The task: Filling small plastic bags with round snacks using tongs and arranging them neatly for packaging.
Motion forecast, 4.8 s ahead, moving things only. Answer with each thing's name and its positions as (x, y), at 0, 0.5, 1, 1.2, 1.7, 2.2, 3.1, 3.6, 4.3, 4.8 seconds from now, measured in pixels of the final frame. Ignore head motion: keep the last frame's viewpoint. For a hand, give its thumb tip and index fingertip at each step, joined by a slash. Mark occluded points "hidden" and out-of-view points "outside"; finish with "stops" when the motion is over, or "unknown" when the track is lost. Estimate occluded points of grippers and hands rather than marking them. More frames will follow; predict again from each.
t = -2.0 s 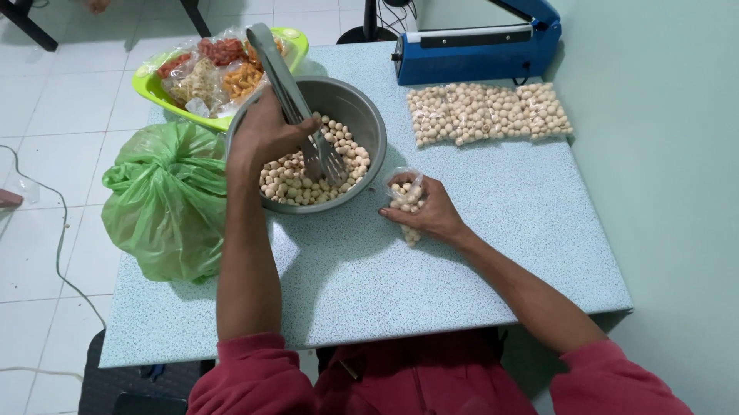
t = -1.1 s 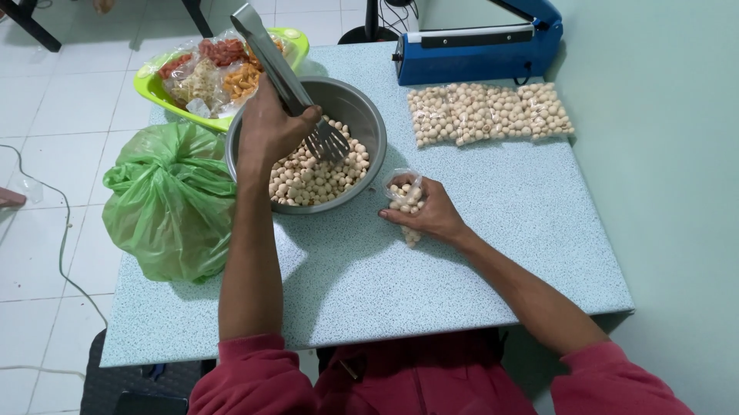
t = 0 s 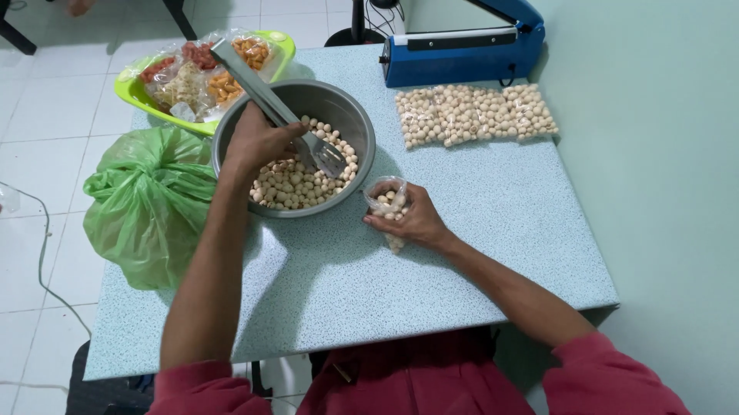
metal tongs: (277, 110) (287, 123) (286, 130) (283, 125) (279, 114) (274, 93) (273, 112) (304, 112) (339, 99) (265, 92)
left hand: (304, 123)/(277, 109) (324, 136)/(288, 137) (322, 141)/(299, 149) (316, 131)/(300, 144) (315, 122)/(298, 128) (312, 120)/(270, 100) (305, 121)/(291, 133) (337, 124)/(322, 136) (375, 130)/(342, 109) (311, 109)/(263, 94)

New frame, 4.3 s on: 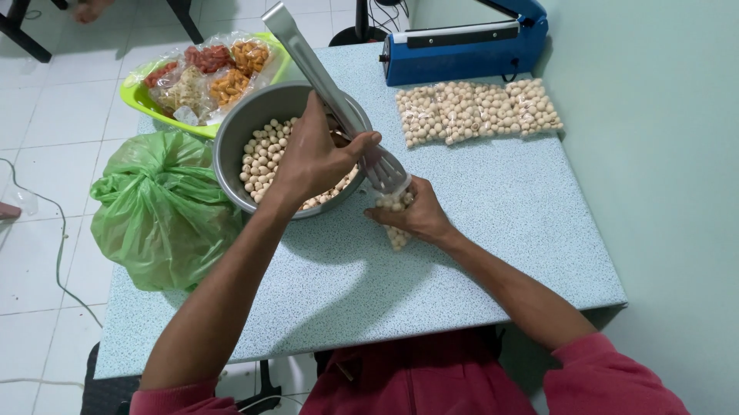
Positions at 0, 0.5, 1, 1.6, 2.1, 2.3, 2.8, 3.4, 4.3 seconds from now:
metal tongs: (335, 101) (263, 95) (278, 115) (276, 110) (325, 99) (337, 95) (298, 115) (310, 127) (310, 127)
small clear bag of round snacks: (394, 210) (396, 204) (396, 205) (395, 205) (396, 207) (396, 207) (399, 203) (443, 173) (432, 180)
left hand: (372, 131)/(339, 110) (309, 111)/(262, 97) (316, 125)/(283, 122) (310, 115)/(293, 122) (359, 122)/(326, 104) (382, 124)/(342, 96) (322, 135)/(278, 114) (448, 219)/(421, 179) (382, 211)/(387, 206)
right hand: (373, 217)/(376, 195) (371, 215)/(379, 189) (369, 217)/(375, 191) (370, 215)/(374, 192) (372, 213)/(375, 191) (376, 212)/(378, 193) (376, 209)/(380, 188) (418, 161)/(430, 149) (401, 179)/(412, 160)

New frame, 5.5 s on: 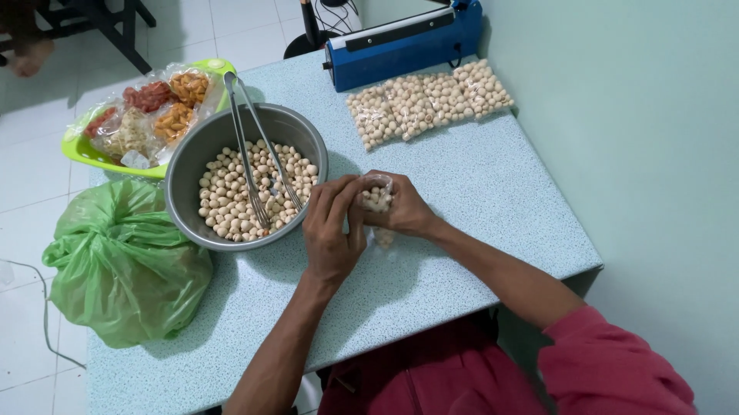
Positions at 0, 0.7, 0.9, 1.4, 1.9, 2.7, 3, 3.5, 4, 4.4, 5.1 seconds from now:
small clear bag of round snacks: (379, 207) (375, 178) (374, 180) (365, 187) (367, 183) (371, 192) (371, 187) (370, 185) (368, 182) (372, 196) (374, 190)
left hand: (354, 194)/(365, 180) (382, 208)/(380, 195) (384, 207)/(382, 202) (380, 214)/(375, 204) (379, 214)/(379, 216) (388, 211)/(381, 216) (378, 211)/(378, 210) (380, 208)/(378, 197) (373, 208)/(370, 192) (380, 209)/(375, 194) (388, 219)/(379, 205)
right hand: (349, 216)/(350, 195) (381, 163)/(368, 147) (382, 163)/(370, 150) (374, 186)/(354, 153) (358, 206)/(351, 177) (362, 196)/(356, 174) (355, 185)/(349, 162) (359, 185)/(354, 165) (367, 178)/(355, 159) (373, 169)/(364, 171) (380, 160)/(369, 164)

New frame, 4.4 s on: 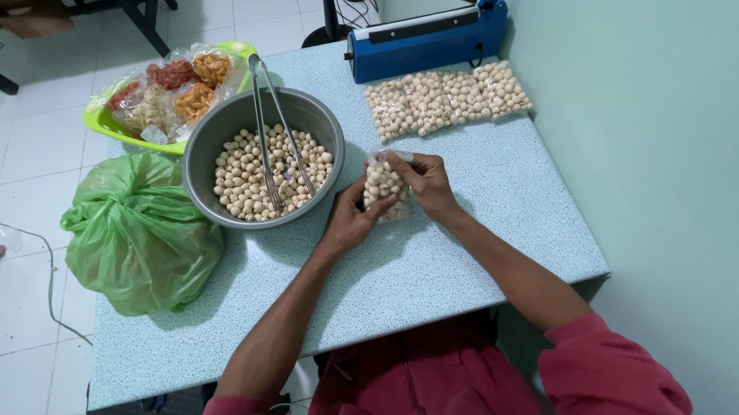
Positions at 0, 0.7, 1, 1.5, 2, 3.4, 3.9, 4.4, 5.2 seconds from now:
small clear bag of round snacks: (386, 187) (389, 181) (385, 177) (387, 176) (389, 181) (397, 181) (405, 179) (402, 213) (401, 213)
left hand: (393, 200)/(389, 186) (400, 210)/(392, 197) (400, 207)/(391, 190) (398, 209)/(388, 196) (402, 202)/(393, 200) (399, 209)/(400, 212) (402, 205)/(398, 197) (384, 204)/(399, 178) (389, 206)/(395, 172)
right hand: (389, 160)/(380, 161) (397, 152)/(385, 155) (373, 186)/(368, 157) (381, 174)/(381, 148) (373, 189)/(371, 157) (373, 202)/(376, 170) (382, 195)/(390, 170) (387, 240)/(376, 213) (386, 238)/(373, 213)

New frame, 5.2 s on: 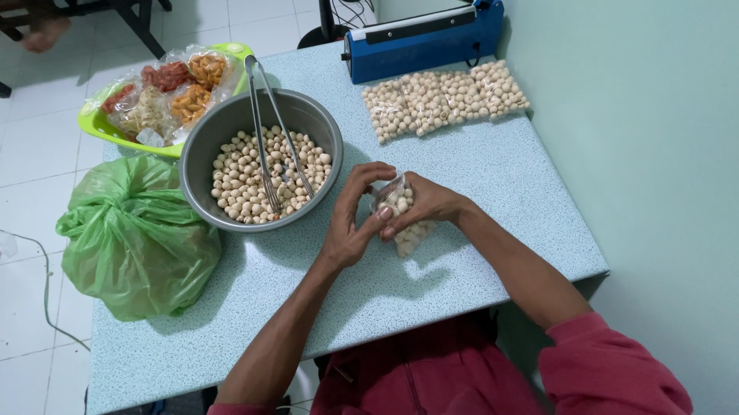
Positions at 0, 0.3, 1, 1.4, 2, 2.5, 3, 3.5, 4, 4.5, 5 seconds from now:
small clear bag of round snacks: (401, 214) (406, 202) (413, 203) (414, 204) (405, 209) (413, 204) (413, 210) (413, 211) (411, 212) (410, 206) (411, 174)
left hand: (389, 208)/(395, 174) (393, 205)/(391, 179) (387, 206)/(393, 190) (386, 202)/(384, 191) (398, 207)/(396, 186) (393, 206)/(397, 189) (405, 220)/(396, 216) (401, 215)/(388, 216) (401, 215)/(397, 200) (387, 203)/(391, 184) (422, 215)/(388, 175)
right hand: (386, 239)/(373, 214) (392, 218)/(384, 196) (398, 226)/(391, 204) (395, 228)/(390, 209) (386, 224)/(386, 210) (394, 222)/(388, 203) (396, 238)/(381, 211) (395, 238)/(389, 216) (392, 231)/(383, 216) (390, 224)/(384, 204) (402, 160)/(396, 149)

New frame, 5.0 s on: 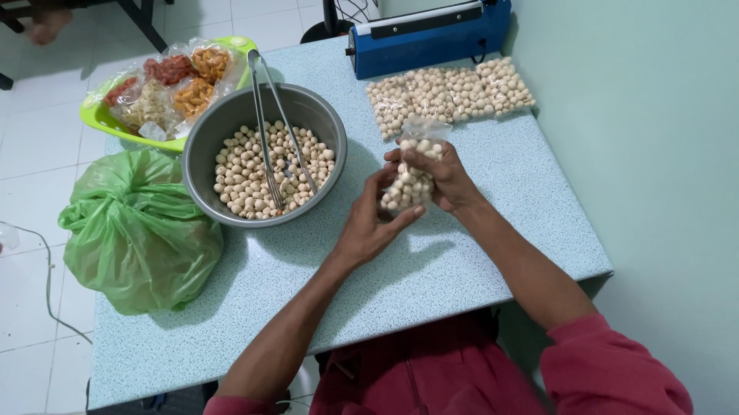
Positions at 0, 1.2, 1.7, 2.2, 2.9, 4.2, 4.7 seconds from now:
metal tongs: (277, 130) (277, 130) (277, 130) (277, 130) (277, 130) (280, 129) (235, 103)
small clear bag of round snacks: (415, 171) (399, 191) (395, 175) (409, 180) (393, 210) (388, 215) (388, 215)
left hand: (425, 212)/(391, 172) (411, 212)/(402, 211) (405, 207)/(401, 198) (387, 194)/(384, 190) (392, 197)/(394, 191) (302, 134)/(269, 158) (277, 119)/(259, 133)
right hand: (405, 157)/(399, 145) (387, 161)/(376, 158) (383, 199)/(384, 160) (391, 190)/(390, 169) (384, 235)/(379, 217) (374, 230)/(373, 214) (374, 228)/(373, 215)

